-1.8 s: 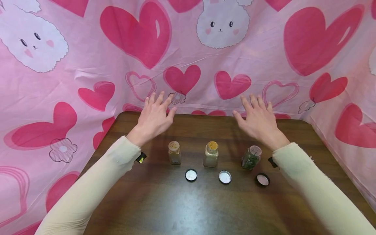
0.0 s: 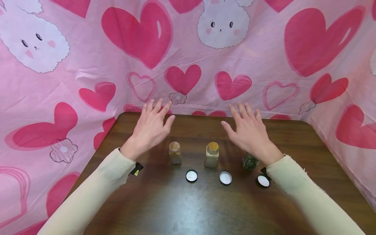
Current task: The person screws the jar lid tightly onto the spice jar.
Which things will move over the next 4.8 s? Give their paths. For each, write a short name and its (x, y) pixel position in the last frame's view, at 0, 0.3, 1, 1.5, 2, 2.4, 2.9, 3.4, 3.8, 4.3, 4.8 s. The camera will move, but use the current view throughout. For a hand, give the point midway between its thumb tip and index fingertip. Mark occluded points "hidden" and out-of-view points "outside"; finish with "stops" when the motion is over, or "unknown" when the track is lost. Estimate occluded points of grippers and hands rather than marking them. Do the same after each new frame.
left hand: (172, 110) (171, 112) (169, 119) (168, 122) (168, 125) (166, 128) (166, 132) (165, 136) (165, 139) (164, 144) (164, 151)
right hand: (227, 115) (225, 117) (219, 121) (213, 126) (211, 129) (207, 133) (206, 138) (203, 143) (200, 148) (197, 156) (194, 163)

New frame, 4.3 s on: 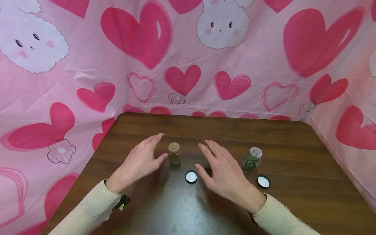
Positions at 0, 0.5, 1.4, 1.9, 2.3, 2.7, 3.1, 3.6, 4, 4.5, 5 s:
left hand: (164, 145) (163, 152) (171, 158) stops
right hand: (197, 157) (194, 164) (192, 175) (192, 176) (192, 177) stops

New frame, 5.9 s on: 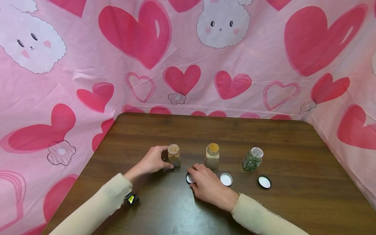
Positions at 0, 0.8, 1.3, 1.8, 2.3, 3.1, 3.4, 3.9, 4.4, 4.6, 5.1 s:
black jar lid with white liner: (190, 178) (190, 177) (191, 174) (191, 172) (190, 169) (190, 165) (189, 164) (188, 162) (186, 159) stops
right hand: (190, 181) (189, 179) (189, 176) (189, 174) (189, 171) (187, 167) (186, 167) (185, 164) (183, 161) stops

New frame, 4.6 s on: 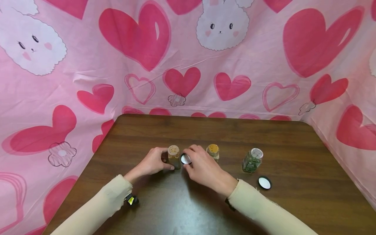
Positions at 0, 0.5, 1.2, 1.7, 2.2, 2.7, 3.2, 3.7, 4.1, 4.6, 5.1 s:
right hand: (183, 161) (182, 160) (183, 158) (183, 157) (182, 157) (182, 157) (181, 157) (181, 156) (180, 155) stops

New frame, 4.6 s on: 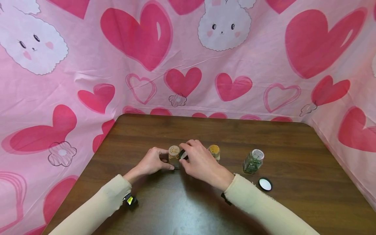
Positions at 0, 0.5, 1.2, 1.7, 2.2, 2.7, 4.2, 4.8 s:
black jar lid with white liner: (183, 155) (183, 154) (182, 153) (181, 152) (179, 151) (178, 150) (174, 149) (173, 149)
right hand: (179, 155) (179, 155) (177, 154) (176, 152) (173, 152) (173, 150) (170, 150) (170, 152)

